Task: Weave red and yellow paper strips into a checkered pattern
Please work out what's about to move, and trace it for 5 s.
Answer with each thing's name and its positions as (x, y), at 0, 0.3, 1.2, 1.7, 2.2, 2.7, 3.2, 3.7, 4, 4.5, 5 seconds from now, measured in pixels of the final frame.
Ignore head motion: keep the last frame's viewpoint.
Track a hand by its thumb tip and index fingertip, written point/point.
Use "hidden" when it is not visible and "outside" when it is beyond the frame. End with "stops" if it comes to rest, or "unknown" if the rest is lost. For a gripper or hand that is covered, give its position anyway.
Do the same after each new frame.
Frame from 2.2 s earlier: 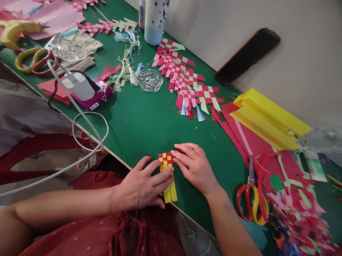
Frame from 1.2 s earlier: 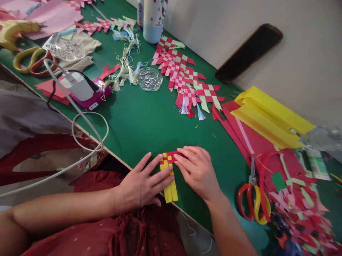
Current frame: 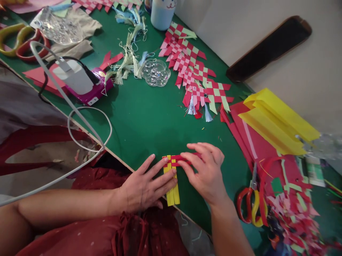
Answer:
left hand: (164, 205)/(176, 180) (163, 205)/(175, 181) (160, 207)/(176, 181) (162, 204)/(175, 181) (163, 208)/(174, 181) (160, 203)/(173, 182) (159, 203)/(175, 181) (159, 203)/(175, 181) (159, 203)/(173, 178) stops
right hand: (182, 158)/(181, 155) (180, 163)/(177, 163) (179, 194)/(178, 185) (171, 202)/(169, 197) (180, 172)/(176, 161) (171, 161)/(167, 156) (172, 161)/(167, 156) (179, 160)/(166, 157) (196, 172)/(190, 163) (183, 174)/(178, 168) (180, 158)/(178, 156)

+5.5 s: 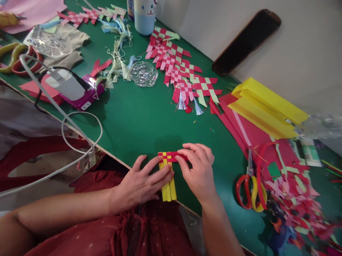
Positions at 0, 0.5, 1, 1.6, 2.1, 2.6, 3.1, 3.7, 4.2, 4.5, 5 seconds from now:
red and yellow woven paper piece: (168, 166) (168, 166) (169, 166) (171, 168) (170, 167) (171, 165) (170, 166) (170, 166) (172, 168) (176, 210) (176, 210)
red paper strip: hidden hidden hidden hidden hidden (231, 123) (230, 126) outside (236, 181) (204, 185) (197, 216)
left hand: (161, 196)/(172, 174) (160, 196)/(172, 174) (161, 196)/(171, 173) (162, 191)/(170, 173) (164, 191)/(172, 174) (164, 187)/(172, 173) (162, 189)/(173, 173) (165, 188)/(173, 173) (159, 179)/(174, 174) (166, 189)/(191, 188) (183, 157)/(189, 155)
right hand: (178, 155)/(178, 153) (178, 159)/(180, 158) (183, 168)/(176, 160) (182, 167)/(175, 155) (203, 163)/(196, 149) (229, 129)/(229, 123) (233, 130)/(228, 130) outside (247, 176)/(249, 171) (212, 187)/(210, 177) (197, 233)/(189, 218)

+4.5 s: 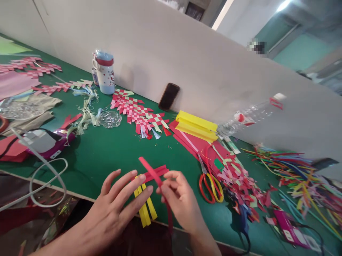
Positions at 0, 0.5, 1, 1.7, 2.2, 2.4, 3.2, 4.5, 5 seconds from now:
red paper strip: (160, 185) (157, 208) (150, 182) (160, 177) (161, 180) (162, 180) (157, 195) (158, 196) (181, 186)
left hand: (135, 201)/(152, 190) (143, 170)/(149, 168) (155, 171)/(158, 182) (159, 187)/(156, 189) (157, 197)/(158, 191) (153, 198)/(158, 193) (141, 206)/(141, 217) (145, 205)/(145, 220) (133, 203)/(140, 187)
right hand: (164, 184)/(165, 179) (154, 215)/(152, 213) (155, 174)/(154, 175) (166, 168)/(166, 166) (169, 166)/(176, 157) (169, 167)/(171, 166) (166, 185)/(168, 189) (160, 194)/(156, 188) (180, 187)/(176, 186)

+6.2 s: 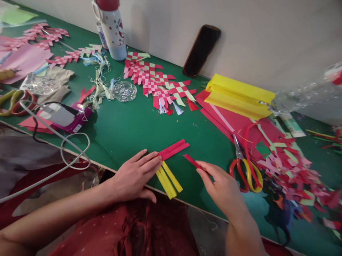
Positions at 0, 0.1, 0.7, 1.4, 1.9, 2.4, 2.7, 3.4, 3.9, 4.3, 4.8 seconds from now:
red and yellow woven paper piece: (166, 165) (165, 164) (161, 162) (161, 163) (159, 162) (163, 162) (163, 163) stops
red paper strip: (197, 165) (197, 165) (189, 172) (197, 168) (197, 168) (197, 168) (194, 166) (197, 167) stops
left hand: (157, 205)/(163, 163) (161, 201)/(163, 162) (153, 163)/(163, 157) (153, 168)/(160, 164) (146, 170)/(157, 169) (149, 179)/(159, 163) (149, 176)/(158, 162) (152, 177)/(160, 167) (153, 178)/(162, 166) (151, 174)/(161, 154) (153, 174)/(161, 154)
right hand: (200, 169)/(195, 163) (201, 169)/(195, 163) (194, 175)/(188, 169) (170, 171)/(164, 161) (165, 169)/(161, 160) (176, 170)/(171, 162) (192, 167)/(192, 158) (186, 183)/(182, 180) (177, 195)/(172, 191) (177, 195)/(173, 193) (176, 197)/(174, 194)

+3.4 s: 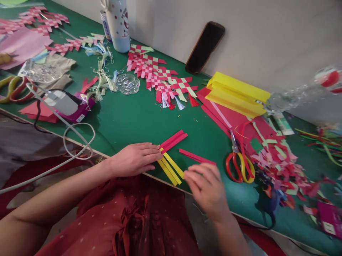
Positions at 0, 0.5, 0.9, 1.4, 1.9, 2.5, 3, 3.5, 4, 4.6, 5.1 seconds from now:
red paper strip: (197, 158) (197, 158) (197, 158) (197, 158) (197, 158) (197, 158) (197, 158) (196, 158) (201, 163) (185, 175) (191, 187)
left hand: (155, 167)/(163, 157) (156, 167)/(164, 156) (154, 164)/(165, 144) (156, 164)/(165, 144) (158, 160)/(165, 144) (158, 160)/(165, 145) (159, 162)/(163, 155) (158, 160)/(161, 159) stops
right hand: (187, 173)/(184, 170) (179, 183)/(174, 180) (179, 183)/(175, 182) (178, 185)/(175, 182) (180, 183)/(176, 180) (175, 184)/(173, 178) (182, 183)/(178, 178) (196, 158)/(195, 156) (211, 163)/(204, 163) (205, 181)/(196, 184) (222, 194)/(212, 196)

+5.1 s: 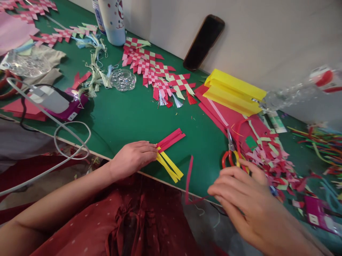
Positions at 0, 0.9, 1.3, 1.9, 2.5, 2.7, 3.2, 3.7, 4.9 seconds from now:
red paper strip: (189, 186) (171, 166) (166, 162) (166, 162) (164, 155) (164, 155) (166, 152) (163, 159) (175, 158)
left hand: (156, 160)/(159, 158) (156, 161)/(159, 157) (157, 168)/(159, 150) (151, 159)/(160, 150) (155, 160)/(160, 150) (155, 158)/(160, 150) (155, 158)/(160, 149) (155, 156)/(161, 151) (157, 159)/(159, 159)
right hand: (219, 194)/(210, 196) (180, 161)/(176, 164) (168, 148)/(166, 148) (169, 163)/(166, 160) (171, 154)/(164, 151) (168, 156)/(163, 152) (166, 156)/(160, 154) (167, 160)/(162, 161) (176, 176)/(175, 173)

